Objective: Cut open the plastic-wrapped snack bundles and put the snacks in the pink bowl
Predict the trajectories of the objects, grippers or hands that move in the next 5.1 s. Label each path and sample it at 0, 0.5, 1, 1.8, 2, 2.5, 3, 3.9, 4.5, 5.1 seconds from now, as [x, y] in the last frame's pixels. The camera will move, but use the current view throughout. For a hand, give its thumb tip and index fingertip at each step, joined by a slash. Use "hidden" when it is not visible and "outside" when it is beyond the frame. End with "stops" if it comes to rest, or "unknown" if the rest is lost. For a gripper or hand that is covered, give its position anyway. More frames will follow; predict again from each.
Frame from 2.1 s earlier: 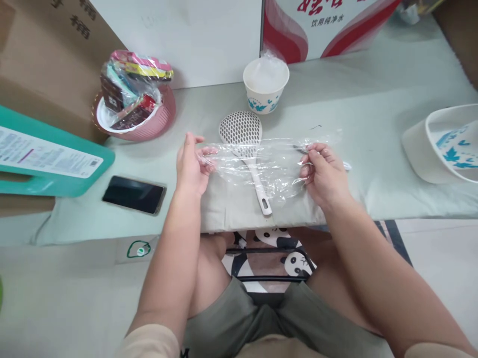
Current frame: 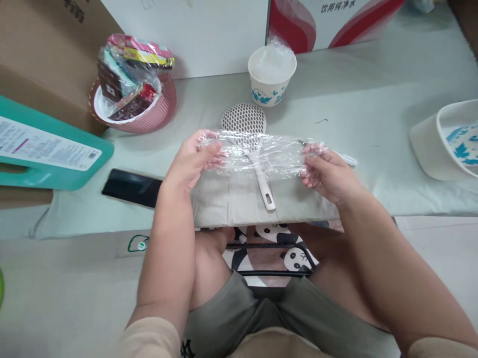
clear plastic wrap: [261, 155] [257, 168] [252, 176] [250, 166] [249, 160] [258, 169] [257, 169] [317, 175] [290, 167] [282, 169]
left hand: [225, 140]/[216, 139] [209, 130]/[208, 150] [225, 144]/[211, 128] [211, 137]/[206, 139] [235, 154]/[232, 128] [231, 159]/[243, 155] [232, 162]/[243, 155] [282, 177]/[284, 145] [277, 183]/[277, 163] [278, 162]/[286, 143]
right hand: [299, 157]/[304, 154] [314, 150]/[306, 170] [289, 185]/[281, 178] [289, 193]/[290, 201] [290, 189]/[288, 192] [275, 196]/[272, 168] [277, 190]/[277, 199] [358, 185]/[334, 212] [324, 151]/[296, 137] [279, 206]/[275, 214]

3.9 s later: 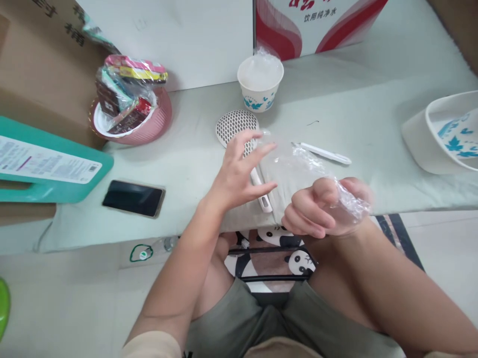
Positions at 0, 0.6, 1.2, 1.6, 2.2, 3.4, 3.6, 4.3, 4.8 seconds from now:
clear plastic wrap: [306, 177] [282, 171] [271, 175] [278, 186] [266, 184] [264, 60] [255, 70] [306, 70] [408, 36]
paper cup with blue pattern: [260, 85] [260, 85] [260, 85] [260, 85] [260, 85] [260, 85] [260, 85] [299, 90] [385, 62]
left hand: [275, 181]/[275, 150] [269, 186]/[269, 167] [265, 167]/[276, 148] [266, 195]/[278, 147] [276, 193]/[285, 175] [247, 145]/[248, 141] [245, 141]/[248, 140] [287, 105]/[295, 88] [371, 72]/[377, 67]
right hand: [341, 186]/[322, 213] [311, 154]/[286, 141] [272, 210]/[270, 218] [279, 208]/[261, 204] [269, 199]/[273, 209] [273, 72]/[273, 59] [265, 71]/[264, 64] [306, 91]/[309, 78] [368, 130]/[375, 122]

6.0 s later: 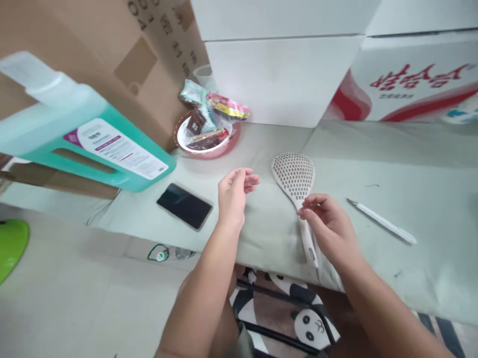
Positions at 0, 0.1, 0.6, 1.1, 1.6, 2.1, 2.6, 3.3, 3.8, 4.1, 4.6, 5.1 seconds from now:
pink bowl with gold rim: [209, 138] [209, 138] [217, 136] [224, 144] [219, 145] [220, 144] [219, 144] [221, 145] [217, 145] [219, 146] stops
white plastic bowl: [200, 137] [200, 137] [207, 136] [212, 143] [209, 143] [209, 144] [209, 144] [210, 144] [208, 145] [205, 145] [208, 147] [209, 142]
pink and yellow wrapped snack bundle: [229, 106] [229, 106] [229, 106] [229, 106] [242, 115] [247, 104] [271, 199] [242, 197] stops
brown and teal wrapped snack bundle: [203, 127] [203, 127] [203, 127] [203, 127] [203, 127] [203, 127] [203, 127] [203, 127] [203, 127] [216, 141] [213, 137] [236, 141]
left hand: [247, 167]/[254, 173] [231, 168]/[237, 173] [216, 173]/[218, 180] [204, 169]/[203, 176] [206, 170]/[205, 177] [207, 169]/[205, 175] [206, 167]/[203, 175] [203, 166]/[200, 176] [199, 168]/[197, 175] [206, 168]/[208, 168] [205, 168]/[209, 171] [201, 170]/[202, 171]
right hand: [302, 206]/[307, 201] [276, 192]/[281, 190] [224, 143]/[234, 131] [237, 153]/[253, 141] [237, 135]/[234, 108] [244, 123]/[240, 105] [270, 214]/[267, 191] [245, 215]/[236, 198] [220, 159]/[203, 125] [222, 162]/[203, 125] [215, 154]/[202, 122] unknown

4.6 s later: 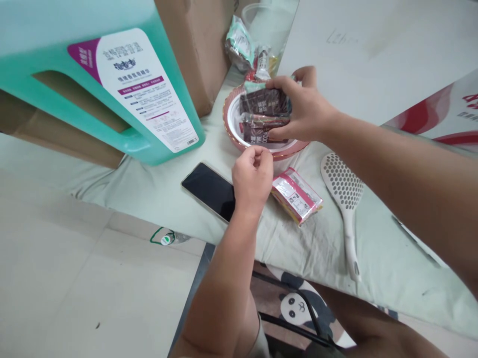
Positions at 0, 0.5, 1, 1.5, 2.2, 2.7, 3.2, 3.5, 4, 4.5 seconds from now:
pink bowl with gold rim: [266, 125] [269, 122] [255, 116] [253, 116] [245, 120] [246, 106] [246, 106] [254, 103] [374, 137] outside
white plastic bowl: [261, 123] [262, 118] [252, 114] [246, 115] [304, 68] outside outside outside outside outside
brown and teal wrapped snack bundle: [265, 112] [298, 126] [329, 138] [317, 146] stops
left hand: [265, 153]/[270, 158] [257, 154]/[260, 156] [252, 151]/[252, 154] [248, 148]/[248, 148] [248, 139]/[239, 142] [286, 142]/[286, 133] [259, 158]/[261, 136] [254, 151]/[260, 136] unknown

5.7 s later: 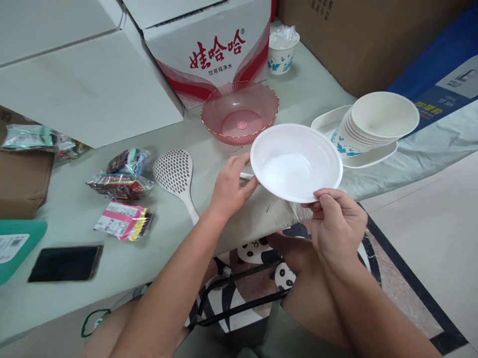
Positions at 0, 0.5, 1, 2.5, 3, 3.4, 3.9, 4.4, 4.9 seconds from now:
white plastic bowl: [296, 163] [301, 156] [438, 52] [354, 110] [354, 110] [354, 110] hidden hidden hidden
pink and yellow wrapped snack bundle: [124, 221] [124, 221] [124, 221] [124, 221] [124, 221] [124, 221] [124, 221] [134, 218] [126, 224]
left hand: [258, 178]/[256, 160] [263, 194]/[262, 177] [365, 99]/[327, 139] [256, 193]/[258, 203] [167, 212]/[178, 223] [189, 206]/[192, 223] [111, 213]/[127, 212] [146, 226]/[129, 206] [142, 228]/[119, 211]
right hand: [320, 194]/[311, 197] [331, 205]/[323, 206] [331, 209]/[345, 188] [268, 205]/[273, 191] [202, 200]/[200, 185] [231, 162]/[242, 136] [181, 211]/[174, 197] [175, 215]/[167, 202] [185, 211]/[179, 197]

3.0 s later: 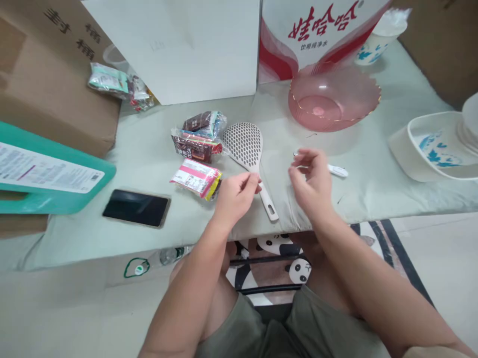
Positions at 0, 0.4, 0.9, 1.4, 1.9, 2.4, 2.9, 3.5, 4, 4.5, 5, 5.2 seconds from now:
pink and yellow wrapped snack bundle: [197, 179] [197, 179] [197, 179] [201, 173] [203, 176] [247, 168] [279, 160] [256, 152] [258, 155] [277, 155] stops
white utility knife: [331, 169] [331, 169] [331, 169] [331, 169] [331, 169] [331, 169] [331, 169] [331, 169] [320, 167] [306, 175] [308, 172] [311, 171]
left hand: [258, 171]/[260, 185] [276, 171]/[272, 189] [213, 158]/[221, 162] [214, 184]/[201, 160] [218, 184]/[202, 161] [244, 167]/[237, 146] [261, 141]/[274, 147] [253, 144]/[251, 139] [259, 147]/[234, 131] [292, 174]/[254, 136] [289, 165]/[251, 137] [290, 168]/[258, 138]
right hand: [292, 167]/[296, 151] [309, 139]/[331, 114] [263, 175]/[259, 159] [250, 178]/[245, 163] [262, 176]/[257, 162] [268, 177]/[267, 158] unknown

